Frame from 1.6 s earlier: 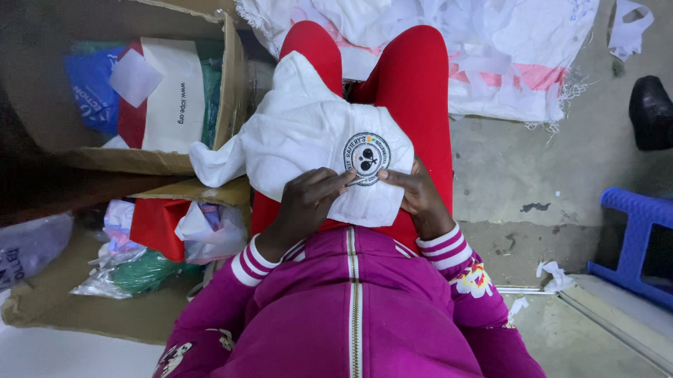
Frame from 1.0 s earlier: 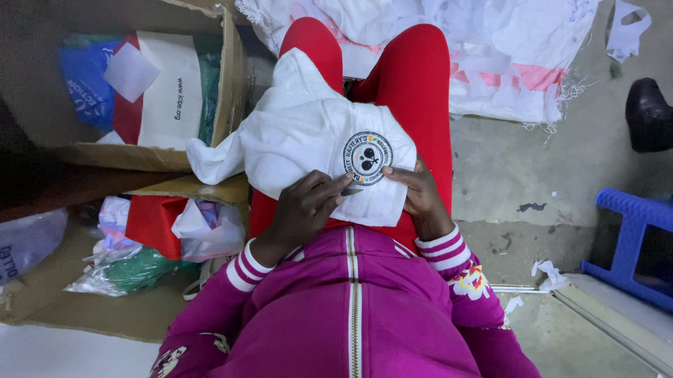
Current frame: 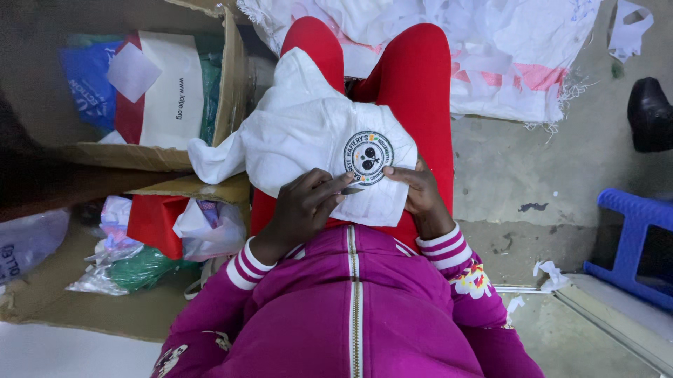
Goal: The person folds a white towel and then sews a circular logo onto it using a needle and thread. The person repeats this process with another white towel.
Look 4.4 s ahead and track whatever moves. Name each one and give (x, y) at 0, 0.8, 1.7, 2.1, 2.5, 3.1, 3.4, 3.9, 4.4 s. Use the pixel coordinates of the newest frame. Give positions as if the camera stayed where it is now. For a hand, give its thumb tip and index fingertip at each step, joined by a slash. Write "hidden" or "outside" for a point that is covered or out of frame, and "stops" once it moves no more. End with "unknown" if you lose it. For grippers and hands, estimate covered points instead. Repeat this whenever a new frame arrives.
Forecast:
small pink thread snips: (346, 190) (343, 189) (350, 187) (345, 183) (342, 189) (338, 187) (334, 181) hidden hidden
left hand: (342, 200)/(354, 181) (340, 199)/(353, 183) (345, 196)/(357, 178) (338, 195)/(352, 180) (338, 203)/(344, 181) (335, 200)/(340, 179) (330, 192)/(333, 170) (369, 188)/(387, 176) (389, 205)/(407, 200)
right hand: (385, 173)/(383, 151) (382, 174)/(377, 152) (380, 178)/(375, 154) (379, 178)/(375, 154) (392, 182)/(382, 156) (397, 182)/(383, 156) (392, 182)/(381, 153) (419, 149)/(376, 133) (433, 150)/(387, 136)

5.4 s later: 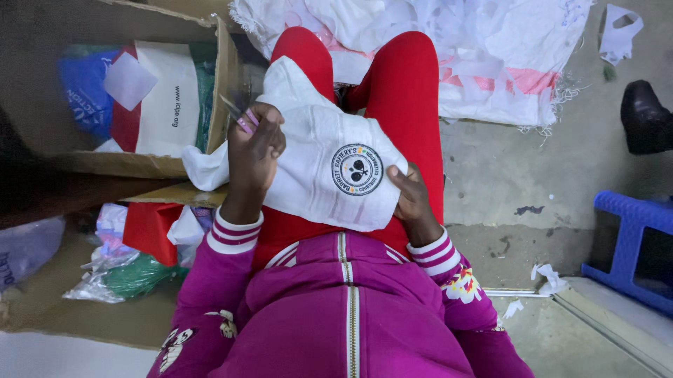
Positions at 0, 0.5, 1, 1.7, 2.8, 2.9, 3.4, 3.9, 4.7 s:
white towel with round logo: (305, 147) (290, 147) (298, 143) (297, 144) (300, 144) (300, 144) (299, 145) (297, 145) (293, 143)
small pink thread snips: (241, 117) (294, 143) (342, 167) (348, 167) (352, 174) (352, 175) (353, 175) (354, 173) hidden
left hand: (284, 124)/(285, 126) (355, 145)/(356, 149) (343, 178)/(347, 152) (354, 178)/(359, 156) (360, 189)/(365, 173) (362, 189)/(367, 173) (358, 185)/(364, 180) (360, 181)/(363, 172) (353, 186)/(368, 157)
right hand: (389, 167)/(373, 172) (374, 181)/(371, 179) (380, 179)/(374, 176) (389, 170)/(379, 171) (387, 162)/(386, 163) (386, 161)/(385, 163) (383, 163)/(386, 169) (383, 165)/(386, 171) (412, 151)/(388, 150)

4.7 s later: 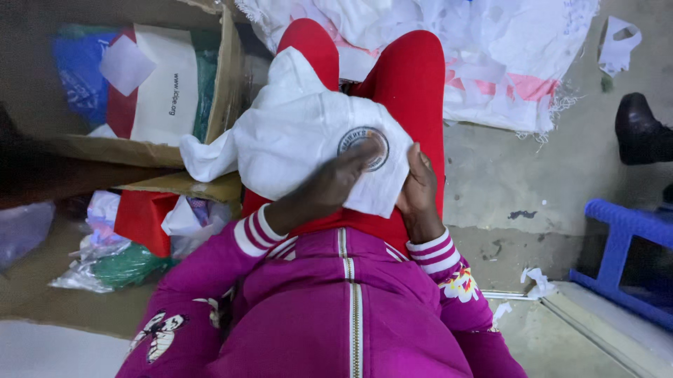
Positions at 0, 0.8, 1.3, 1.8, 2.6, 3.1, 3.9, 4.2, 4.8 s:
small pink thread snips: hidden hidden (365, 166) (350, 157) (351, 176) (359, 176) (358, 176) (353, 173) hidden
left hand: (357, 183)/(374, 155) (371, 175)/(366, 139) (370, 175)/(378, 168) (363, 164)/(364, 149) (357, 186)/(363, 174) (361, 183)/(366, 180) (362, 184)/(369, 178) (360, 181)/(364, 172) (342, 108)/(356, 92)
right hand: (417, 151)/(392, 149) (396, 174)/(395, 178) (408, 173)/(404, 178) (398, 177)/(395, 179) (394, 191)/(393, 198) (399, 194)/(398, 201) (417, 195)/(411, 203) (427, 184)/(423, 190) (386, 188)/(397, 170)

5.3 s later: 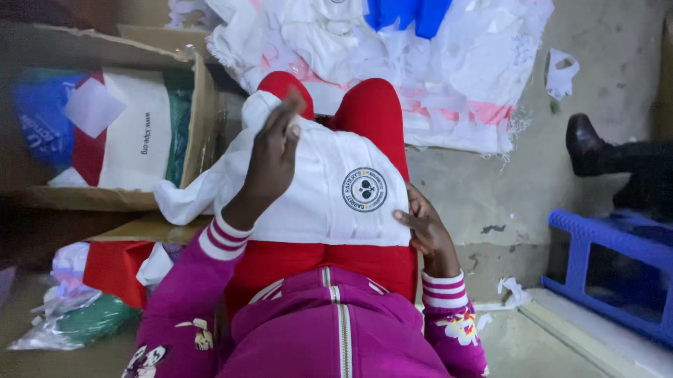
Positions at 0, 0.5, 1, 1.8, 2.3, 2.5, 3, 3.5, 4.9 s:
white towel with round logo: (300, 176) (283, 170) (285, 168) (282, 170) (282, 169) (281, 170) (276, 171) (282, 160) (287, 146)
small pink thread snips: hidden hidden (340, 178) (343, 175) (343, 179) (343, 177) (310, 160) hidden hidden
left hand: (303, 141)/(309, 117) (351, 236)/(356, 242) (347, 186)/(344, 186) (348, 189)/(353, 177) (348, 187)/(349, 175) (347, 188)/(351, 176) (322, 160)/(322, 158) (346, 173)/(329, 123) (357, 153)/(366, 130)
right hand: (395, 216)/(396, 180) (351, 179)/(349, 157) (377, 167)/(378, 160) (360, 172)/(364, 174) (374, 159)/(375, 161) (382, 156)/(381, 153) (430, 172)/(459, 165) (405, 160)/(401, 139) (408, 87)/(419, 76)

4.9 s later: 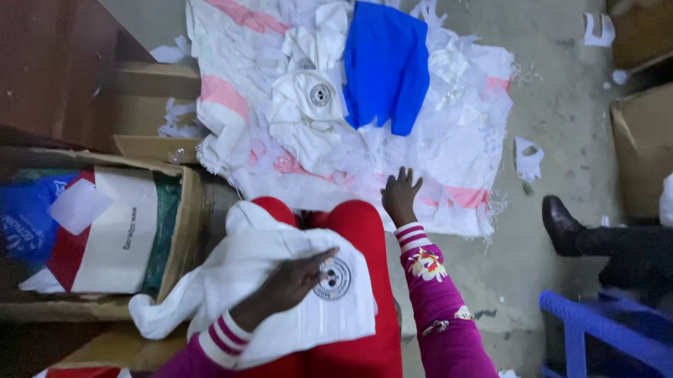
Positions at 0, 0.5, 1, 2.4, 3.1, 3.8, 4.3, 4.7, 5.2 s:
white towel with round logo: (258, 275) (237, 356) (239, 377) (213, 315) stops
white towel with round logo: (305, 113) (305, 113) (323, 167) (328, 273) (331, 267) (330, 268) (327, 274) stops
small pink thread snips: hidden hidden (288, 362) (266, 360) (298, 346) stops
left hand: (326, 281)/(334, 256) (327, 373)/(337, 371) (308, 377)/(319, 368) (266, 377)/(274, 354) (305, 360)/(315, 350) (306, 370)/(307, 362) (307, 360)/(311, 354) stops
right hand: (376, 197)/(386, 185) (377, 123)/(387, 110) (325, 187)/(340, 177) (352, 349)/(358, 317) (354, 338)/(352, 310) (352, 339)/(352, 311) (344, 351)/(349, 319) (340, 355)/(345, 325) (340, 354)/(345, 324)

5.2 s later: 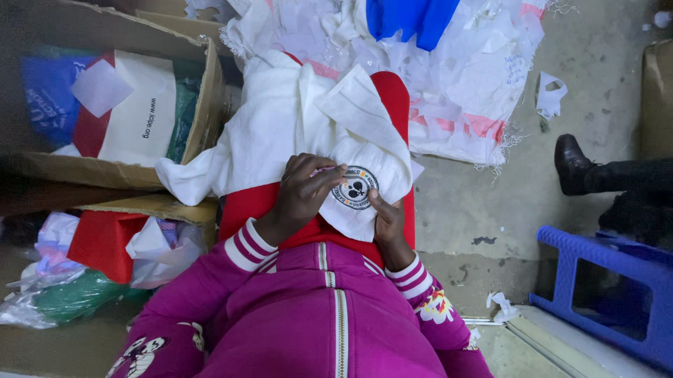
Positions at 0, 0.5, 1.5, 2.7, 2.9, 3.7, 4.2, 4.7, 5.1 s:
small pink thread snips: (335, 171) (338, 176) (337, 173) (335, 182) (333, 183) (337, 183) (335, 185) (330, 174) (330, 175)
left hand: (344, 185)/(348, 177) (342, 189)/(347, 176) (345, 186)/(350, 176) (346, 202)/(350, 191) (344, 201)/(347, 192) (346, 197)/(349, 185) (342, 198)/(350, 190) (336, 186)/(340, 177) (337, 186)/(340, 177)
right hand: (373, 192)/(381, 168) (375, 191)/(385, 169) (373, 193)/(382, 169) (393, 180)/(382, 163) (393, 181)/(385, 164) (395, 181)/(391, 170) (397, 188)/(395, 178) (389, 183)/(389, 168) (387, 184)/(388, 167)

